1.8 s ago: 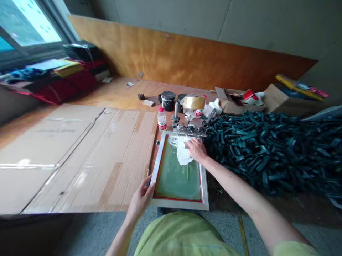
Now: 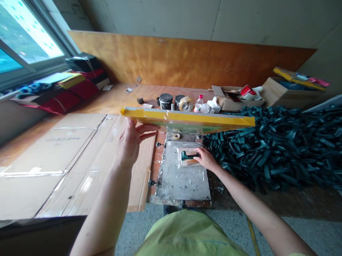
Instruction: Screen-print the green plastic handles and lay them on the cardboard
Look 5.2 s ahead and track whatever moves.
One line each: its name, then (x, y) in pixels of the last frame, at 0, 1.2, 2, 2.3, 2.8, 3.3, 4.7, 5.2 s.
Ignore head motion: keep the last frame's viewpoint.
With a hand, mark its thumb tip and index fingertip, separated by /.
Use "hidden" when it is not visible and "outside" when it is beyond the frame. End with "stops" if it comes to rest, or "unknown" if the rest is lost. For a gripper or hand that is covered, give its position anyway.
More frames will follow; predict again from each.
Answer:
aluminium screen-printing frame with green mesh: (187, 124) (180, 121) (181, 163) (180, 170) (181, 170) (180, 171) (182, 122) (182, 122)
small ink-covered squeegee: hidden hidden (191, 126) (189, 136) (189, 158) (189, 142) hidden hidden
green plastic handle: (189, 156) (128, 180) stops
green plastic handle: hidden (199, 155) hidden hidden hidden hidden (112, 189) (114, 187)
left hand: (130, 115)/(147, 117) (144, 152)/(141, 158) (144, 158)/(151, 156) (157, 173)/(154, 165) (157, 173)/(156, 168) (157, 173)/(154, 165) (120, 183)/(120, 193) (138, 137)/(142, 140)
right hand: (196, 157)/(195, 152) (199, 159)/(201, 159) unknown

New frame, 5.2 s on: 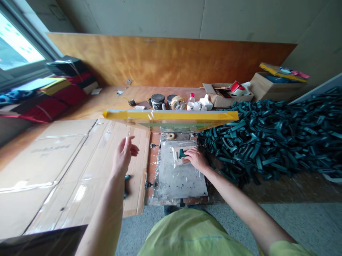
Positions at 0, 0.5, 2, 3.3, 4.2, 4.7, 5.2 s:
aluminium screen-printing frame with green mesh: (174, 120) (175, 160) (176, 169) (193, 119) (182, 126) (178, 169) (178, 169)
small ink-covered squeegee: hidden (183, 124) (182, 128) hidden (179, 116) (180, 135) (181, 155)
green plastic handle: (184, 154) hidden hidden hidden (104, 196) stops
left hand: (129, 140)/(134, 142) (134, 153)/(145, 152) (141, 163)/(147, 160) unknown

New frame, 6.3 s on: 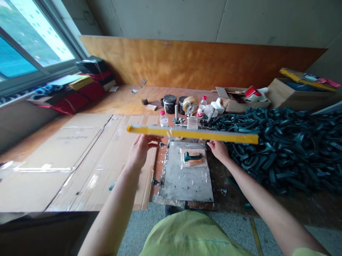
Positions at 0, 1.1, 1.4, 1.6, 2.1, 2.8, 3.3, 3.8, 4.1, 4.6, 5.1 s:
aluminium screen-printing frame with green mesh: (191, 135) (188, 123) (188, 123) (188, 123) (186, 163) (183, 170) (186, 160) (192, 136) (192, 125) stops
small ink-covered squeegee: (193, 123) (193, 123) (193, 123) (193, 123) (193, 123) (195, 157) (193, 149) (194, 124) hidden hidden hidden
green plastic handle: (192, 157) (136, 180) (107, 193) stops
green plastic handle: hidden (230, 162) (201, 156) (192, 156) hidden hidden hidden (192, 157) (191, 156) (121, 191) (112, 194)
right hand: (208, 143)/(208, 143) (230, 163)/(228, 160) (202, 160)/(201, 157) (193, 159)/(191, 158) (210, 143)/(206, 137) (197, 158)/(194, 161) (193, 152)/(189, 148) (208, 143)/(208, 144) (195, 160)/(196, 158) (218, 157)/(215, 156) (220, 160)/(221, 156)

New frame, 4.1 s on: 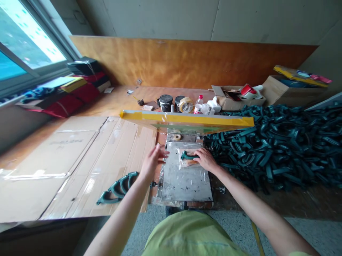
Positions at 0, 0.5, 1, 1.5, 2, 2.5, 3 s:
green plastic handle: (189, 156) (118, 195) (109, 199) (99, 203) stops
left hand: (159, 146)/(164, 146) (122, 191)/(128, 192) unknown
right hand: (193, 160)/(193, 158) (215, 156)/(212, 155) (218, 159)/(219, 155) stops

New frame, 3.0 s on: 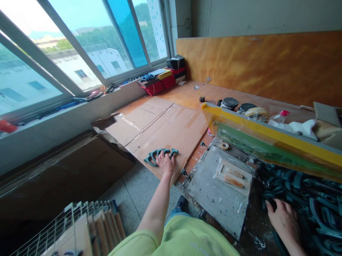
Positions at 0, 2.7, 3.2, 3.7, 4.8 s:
aluminium screen-printing frame with green mesh: (262, 139) (262, 139) (262, 139) (262, 139) (225, 183)
green plastic handle: (172, 152) (180, 116) (186, 108) (186, 110) (186, 110)
green plastic handle: (166, 152) (177, 115) (183, 106) stops
green plastic handle: (160, 152) (173, 113) (180, 104) (180, 108) (180, 108)
green plastic handle: (153, 156) (169, 113) (176, 104) (177, 107) (177, 107)
green plastic handle: (149, 161) (166, 114) (173, 105) stops
left hand: (172, 158)/(169, 157) (178, 122)/(175, 121) (184, 112)/(181, 108) (185, 130)/(182, 127) (194, 155)/(198, 156)

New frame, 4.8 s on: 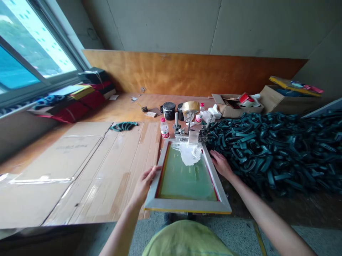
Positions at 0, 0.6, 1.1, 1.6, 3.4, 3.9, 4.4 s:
aluminium screen-printing frame with green mesh: (187, 175) (186, 177) (186, 177) (186, 176) (190, 130) (185, 177) (185, 176)
small ink-covered squeegee: (193, 137) (191, 151) (190, 159) (192, 137) hidden (192, 139) (192, 163)
left hand: (156, 167)/(161, 166) (163, 177)/(161, 171) (162, 177)/(162, 172) (156, 168)/(160, 166) (148, 129)/(155, 137) (161, 177)/(159, 169) (162, 178)/(160, 172)

